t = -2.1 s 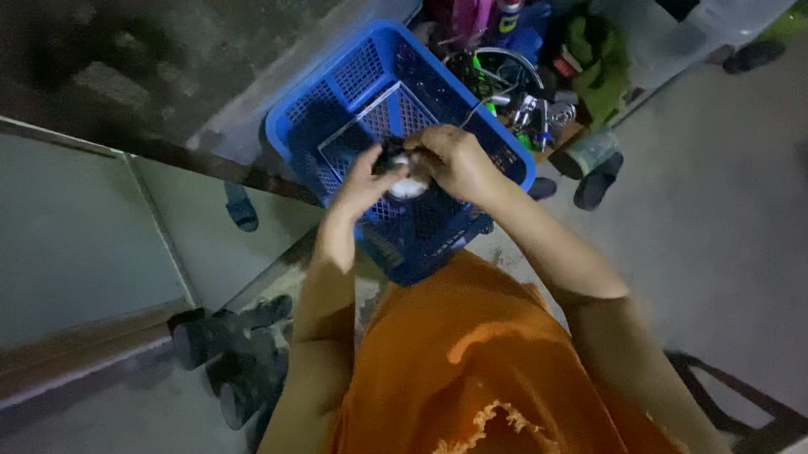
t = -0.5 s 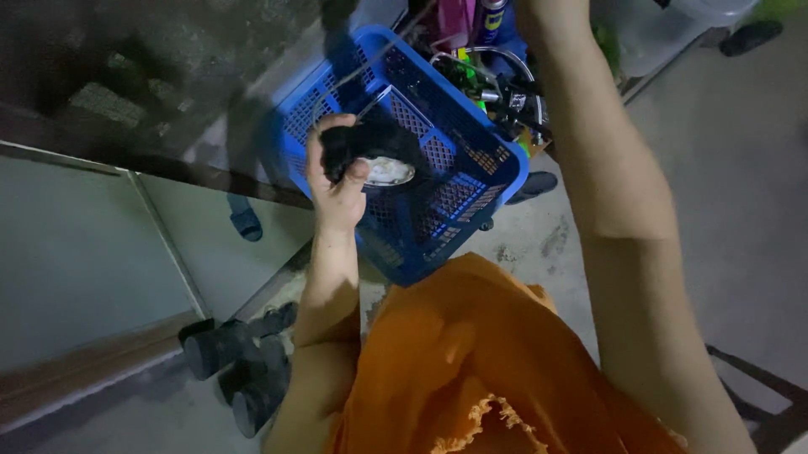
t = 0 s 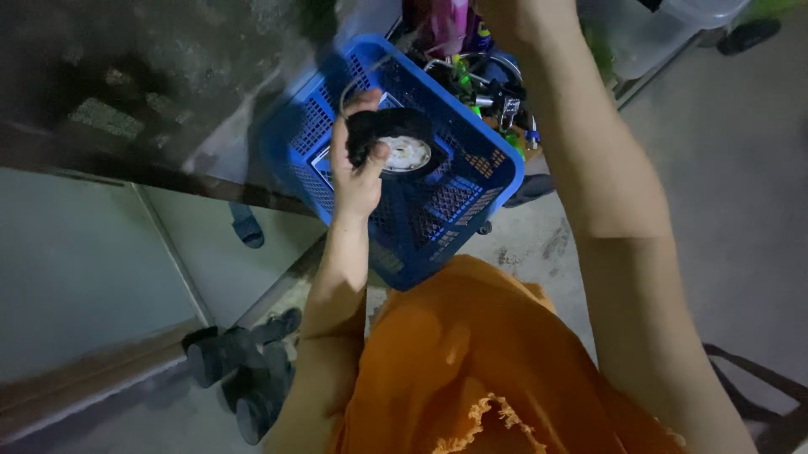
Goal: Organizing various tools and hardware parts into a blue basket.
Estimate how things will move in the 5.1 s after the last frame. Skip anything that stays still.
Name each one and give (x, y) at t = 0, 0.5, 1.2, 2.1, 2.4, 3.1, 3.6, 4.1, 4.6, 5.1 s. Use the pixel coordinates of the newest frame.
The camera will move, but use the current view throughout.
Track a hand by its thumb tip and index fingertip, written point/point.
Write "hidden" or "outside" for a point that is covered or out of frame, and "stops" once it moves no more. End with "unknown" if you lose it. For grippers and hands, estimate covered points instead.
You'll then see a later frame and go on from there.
black recoil starter with white pulley and cord: (396, 143) (373, 142) (376, 140) (356, 109) (322, 90) (319, 91) (382, 147) (394, 177) (335, 107) (374, 147)
left hand: (384, 149)/(371, 105) (356, 147)/(331, 107) (364, 153)/(353, 123) (345, 133)/(315, 111) (307, 118)/(269, 109) (308, 119)/(290, 117) (371, 152)/(361, 130) (375, 169)/(373, 140) (321, 129)/(317, 105) (358, 159)/(343, 131)

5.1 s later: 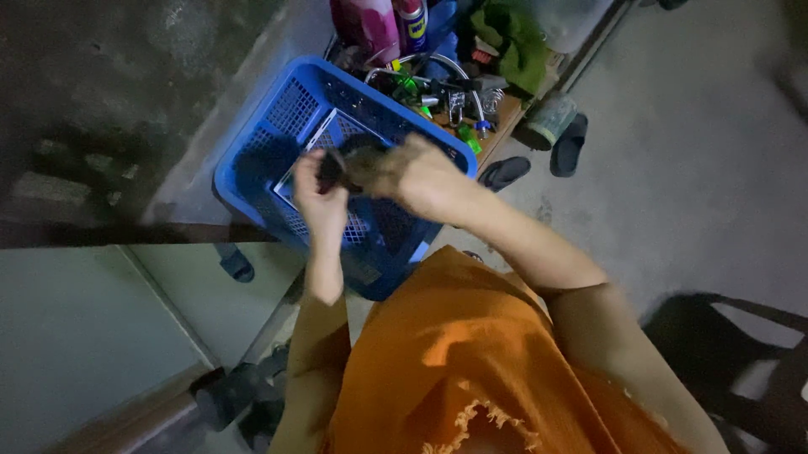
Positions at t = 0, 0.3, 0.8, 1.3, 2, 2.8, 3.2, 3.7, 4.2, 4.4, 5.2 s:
black recoil starter with white pulley and cord: (353, 166) (389, 193) (401, 194) (352, 150) (324, 151) (306, 158) stops
flat gray rectangular sharpening stone: hidden hidden hidden hidden hidden hidden hidden hidden (502, 66) (476, 60) (424, 144)
left hand: (342, 178)/(322, 154) (372, 185)/(366, 162) (384, 192)/(379, 169) (339, 152)/(326, 137) (313, 142)/(295, 151) (340, 159)/(329, 165) (408, 184)/(387, 159) (441, 189)/(435, 179) (436, 185)/(430, 176) (419, 169)/(432, 158) (421, 161)/(418, 143)
right hand: (390, 196)/(370, 191) (386, 166)/(387, 154) (396, 155)/(397, 159) (427, 154)/(423, 159) (418, 160)/(420, 162) (418, 163)/(423, 166) (416, 147)/(406, 119) (493, 87)/(493, 65) (506, 58)/(509, 42) (472, 96)/(477, 92) (477, 133)/(482, 118)

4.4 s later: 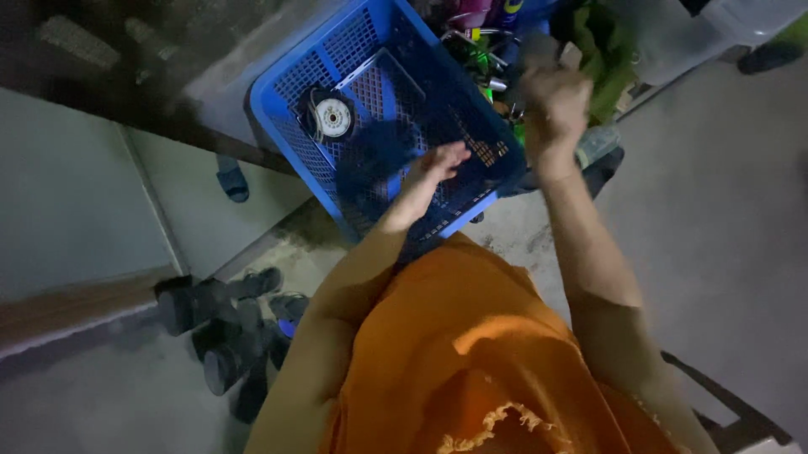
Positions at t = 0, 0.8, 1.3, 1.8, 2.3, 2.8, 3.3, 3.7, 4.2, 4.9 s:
flat gray rectangular sharpening stone: (539, 57) (456, 129) (455, 153) (448, 184) hidden hidden hidden hidden hidden hidden
braided metal hose with yellow tags: (502, 35) (502, 35) (502, 35) (502, 35) (543, 53) (539, 48) (568, 27) (570, 24) (572, 20) (443, 87)
left hand: (447, 152)/(461, 144) (449, 145)/(449, 126) (452, 165)/(441, 158) (446, 177)/(448, 159) (451, 167)/(452, 154) (462, 170)/(463, 158) (468, 172)/(466, 158) (463, 167)/(465, 155) (464, 161)/(465, 147) (435, 85)/(441, 80)
right hand: (522, 93)/(529, 90) (514, 132)/(522, 118) (512, 132)/(523, 119) (505, 132)/(513, 125) (552, 100)/(559, 79) (555, 70)/(567, 62) (570, 53)/(577, 24) (600, 48)/(612, 17) (591, 64)/(592, 27) (483, 150)/(464, 125)

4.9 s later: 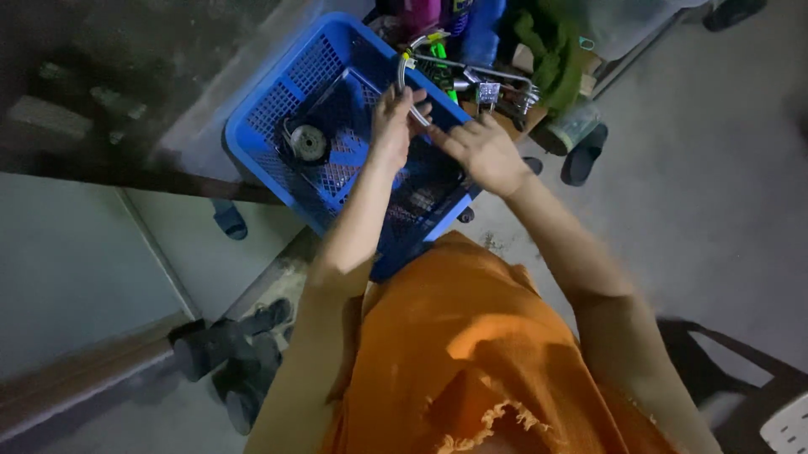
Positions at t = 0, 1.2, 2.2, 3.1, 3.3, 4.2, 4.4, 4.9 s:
braided metal hose with yellow tags: (407, 93) (376, 132) (435, 82) (425, 89) stops
bent metal rod: (470, 67) (470, 67) (470, 67) (455, 32) (450, 9) (423, 30) (462, 52) (496, 49)
long black flat tool: hidden hidden hidden hidden hidden (442, 46) (432, 54) (414, 34)
left hand: (404, 92)/(410, 86) (375, 109)/(354, 87) (448, 121)/(430, 85) (429, 142)/(431, 123) (429, 142)/(430, 122) (456, 38)/(453, 33) (450, 62)/(448, 58) (427, 65)/(425, 58)
right hand: (456, 149)/(433, 127) (462, 127)/(465, 96) (475, 111)/(471, 99) (495, 62)/(503, 38) (511, 24)/(509, 16) (495, 75)/(480, 57) (495, 79)/(487, 61) (524, 94)/(525, 78)

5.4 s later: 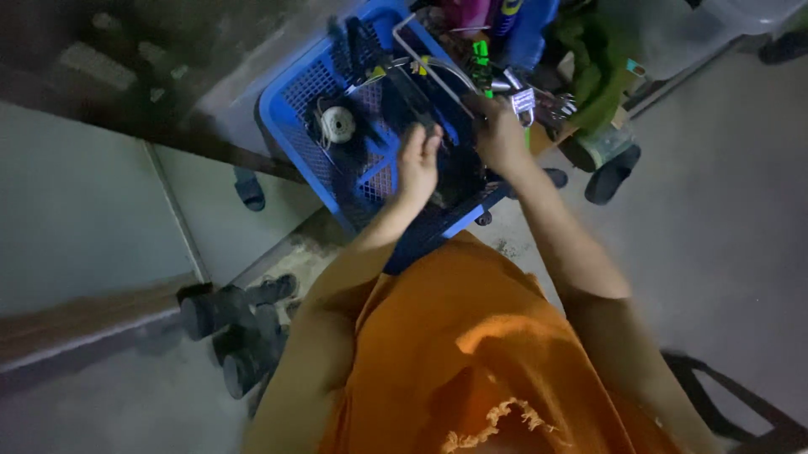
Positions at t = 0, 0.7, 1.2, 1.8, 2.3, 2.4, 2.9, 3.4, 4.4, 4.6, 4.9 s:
bent metal rod: (429, 69) (430, 72) (431, 92) (432, 99) (427, 98) (428, 96) (428, 100) (458, 109) stops
long black flat tool: (407, 91) (421, 88) (417, 91) (424, 87) (418, 87) (419, 86) (415, 89) (441, 103) stops
green cloth: (596, 66) (596, 66) (596, 66) (593, 35) (575, 25) (574, 23) hidden hidden (546, 90) (550, 97) (536, 104)
red wire brush with wooden handle: (564, 66) (564, 66) (564, 66) hidden hidden hidden outside outside (469, 91) (422, 114) (410, 137)
left hand: (436, 136)/(436, 132) (445, 154)/(451, 135) (446, 127)/(435, 107) (461, 131)/(438, 104) (458, 138)/(429, 105) (457, 139)/(427, 107) (457, 138)/(427, 104) (459, 126)/(429, 89) (424, 142)/(435, 126) (407, 155)/(404, 130) (401, 177)/(400, 159)
right hand: (482, 120)/(469, 96) (467, 117)/(458, 97) (464, 118)/(456, 105) (616, 50)/(600, 39) (574, 69)/(592, 34) (566, 71)/(592, 32) (572, 5)/outside (627, 4)/outside (568, 87)/(573, 77) (563, 97)/(571, 88) (555, 106)/(562, 97)

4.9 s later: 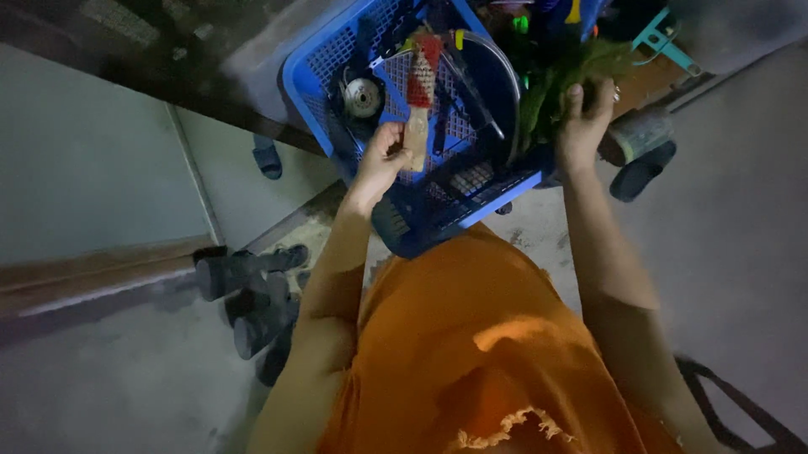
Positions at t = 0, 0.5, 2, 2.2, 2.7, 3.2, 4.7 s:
green cloth: (555, 78) (559, 63) (538, 71) stops
red wire brush with wooden handle: (420, 98) (448, 173) (564, 112) stops
yellow-handled scraper: (573, 13) hidden (576, 5) (582, 7) (613, 5) (492, 75) (457, 177)
left hand: (410, 150)/(410, 132) (413, 201)/(418, 188) (503, 152)/(510, 139) (494, 153)/(501, 140) (491, 138)/(496, 129) (457, 122)/(458, 105) (417, 166)/(412, 158)
right hand: (575, 81)/(584, 72) (555, 94)/(557, 79) (570, 30)/(592, 30) (577, 31)/(582, 35) (609, 23)/(612, 25) (491, 113)/(488, 113) (484, 170)/(485, 164)

